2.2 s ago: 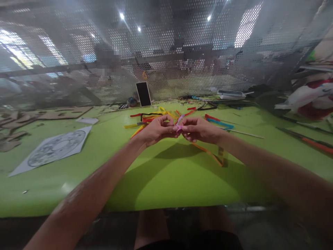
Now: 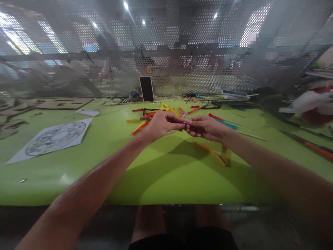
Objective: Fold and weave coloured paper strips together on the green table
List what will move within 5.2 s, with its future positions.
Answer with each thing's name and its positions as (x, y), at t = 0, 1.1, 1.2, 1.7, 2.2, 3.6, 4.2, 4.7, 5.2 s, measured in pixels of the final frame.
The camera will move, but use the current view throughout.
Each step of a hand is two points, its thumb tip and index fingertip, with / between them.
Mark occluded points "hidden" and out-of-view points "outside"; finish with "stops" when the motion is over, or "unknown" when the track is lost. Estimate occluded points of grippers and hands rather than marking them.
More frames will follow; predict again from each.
pink paper strip: (185, 124) (189, 122) (190, 122) (187, 116) (183, 120) (195, 115) (193, 116) (183, 121) (181, 126)
left hand: (188, 127)/(187, 123) (186, 125)/(193, 121) (186, 125)/(194, 122) (187, 119)/(191, 116) (178, 108)/(182, 112) (185, 135)/(185, 133) (186, 121)/(181, 127) (188, 121)/(175, 132) (185, 126)/(175, 138)
right hand: (187, 122)/(188, 126) (190, 120)/(192, 124) (190, 119)/(193, 125) (196, 114)/(188, 122) (191, 112)/(189, 116) (200, 111)/(200, 92) (203, 115)/(199, 115) (186, 125)/(185, 124) (183, 131)/(185, 129)

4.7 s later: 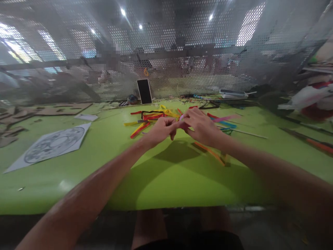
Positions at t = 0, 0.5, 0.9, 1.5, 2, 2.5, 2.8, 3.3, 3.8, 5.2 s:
pink paper strip: (181, 122) (179, 127) (179, 119) (183, 127) (182, 126) (181, 115) (175, 119) (187, 114) (182, 127) (188, 116)
left hand: (185, 122)/(173, 133) (183, 127)/(173, 139) (175, 110)/(178, 122) (183, 133)/(181, 136) (182, 135)/(182, 138) (186, 133)/(186, 138) (188, 130)/(184, 140) (190, 126)/(181, 138) (181, 133)/(178, 136) (186, 127)/(185, 131)
right hand: (184, 126)/(183, 125) (181, 132)/(184, 130) (179, 133)/(181, 133) (181, 126)/(188, 140) (182, 119)/(183, 137) (187, 119)/(178, 109) (188, 123)/(184, 118) (187, 128)/(181, 127) (187, 124)/(187, 126) (194, 110)/(195, 113)

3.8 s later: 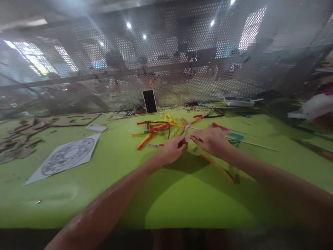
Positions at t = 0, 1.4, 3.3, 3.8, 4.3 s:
pink paper strip: (187, 138) (193, 128) (188, 131) (188, 131) (195, 136)
left hand: (186, 145)/(183, 148) (191, 139)/(190, 143) (204, 157)/(207, 136) (188, 141)/(188, 142) (190, 142)/(181, 147)
right hand: (192, 136)/(192, 137) (199, 122)/(200, 125) unknown

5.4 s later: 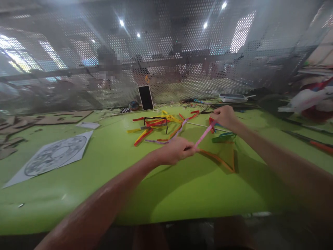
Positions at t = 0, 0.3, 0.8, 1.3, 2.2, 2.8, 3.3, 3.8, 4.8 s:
pink paper strip: (204, 135) (204, 136) (208, 138) (190, 142) (191, 138) (194, 137) (196, 129) (197, 131) (200, 142)
left hand: (197, 149)/(185, 153) (200, 152)/(185, 153) (200, 160)/(186, 161) (195, 142)/(190, 145) (193, 139)/(180, 146) (193, 142)/(185, 149) (188, 137)/(186, 141) (188, 139)/(190, 143) (204, 145)/(204, 151)
right hand: (213, 115)/(222, 117) (213, 118)/(219, 121) (203, 113)/(215, 123) (194, 116)/(205, 129) (197, 120)/(209, 127) (203, 120)/(210, 126) (209, 110)/(220, 117) (208, 112)/(219, 118) (195, 129)/(205, 133)

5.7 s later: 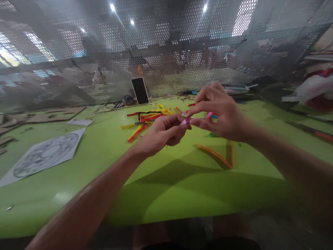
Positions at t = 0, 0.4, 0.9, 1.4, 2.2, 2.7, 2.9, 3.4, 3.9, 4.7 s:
pink paper strip: (186, 122) (187, 121) (182, 124) (187, 125) (186, 130) (185, 121) (185, 118) (185, 125) (190, 129) (188, 127)
left hand: (189, 125)/(188, 130) (189, 123)/(190, 132) (186, 121)/(191, 134) (187, 123)/(190, 137) (193, 129)/(185, 142) (186, 124)/(182, 127) (186, 123)/(182, 127) (190, 129)/(183, 130) (192, 132)/(191, 133) (188, 131)/(187, 132)
right hand: (190, 118)/(189, 117) (190, 122)/(191, 124) (190, 122)/(194, 127) (192, 121)/(192, 125) (190, 128)/(191, 132) (191, 122)/(188, 125) (191, 117)/(188, 120) (187, 125)/(184, 121) (191, 126)/(191, 125) (188, 127)/(185, 122)

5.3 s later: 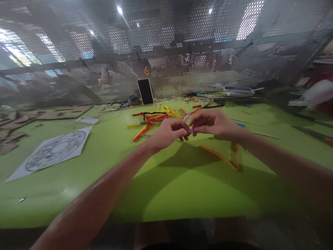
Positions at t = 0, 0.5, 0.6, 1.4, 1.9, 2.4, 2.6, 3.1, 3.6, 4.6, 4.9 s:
pink paper strip: (191, 131) (190, 125) (190, 125) (190, 124) (193, 127) (188, 121) (190, 125) (192, 127) (191, 123) (184, 116) (181, 117)
left hand: (188, 133)/(190, 134) (184, 131)/(184, 132) (185, 131)/(184, 132) (186, 132)/(182, 137) (183, 134)/(186, 136) (190, 123)/(189, 128) (194, 127)/(192, 136) (196, 133)/(198, 138) (193, 127)/(190, 137) (166, 111)/(169, 116) (164, 113)/(166, 119)
right hand: (194, 131)/(191, 126) (195, 121)/(196, 121) (195, 120)/(196, 121) (200, 115)/(195, 119) (201, 119)/(192, 119) (194, 123)/(188, 125) (196, 121)/(188, 124) (193, 125)/(188, 127) (194, 121)/(190, 122) (198, 118)/(194, 119) (198, 118)/(193, 120)

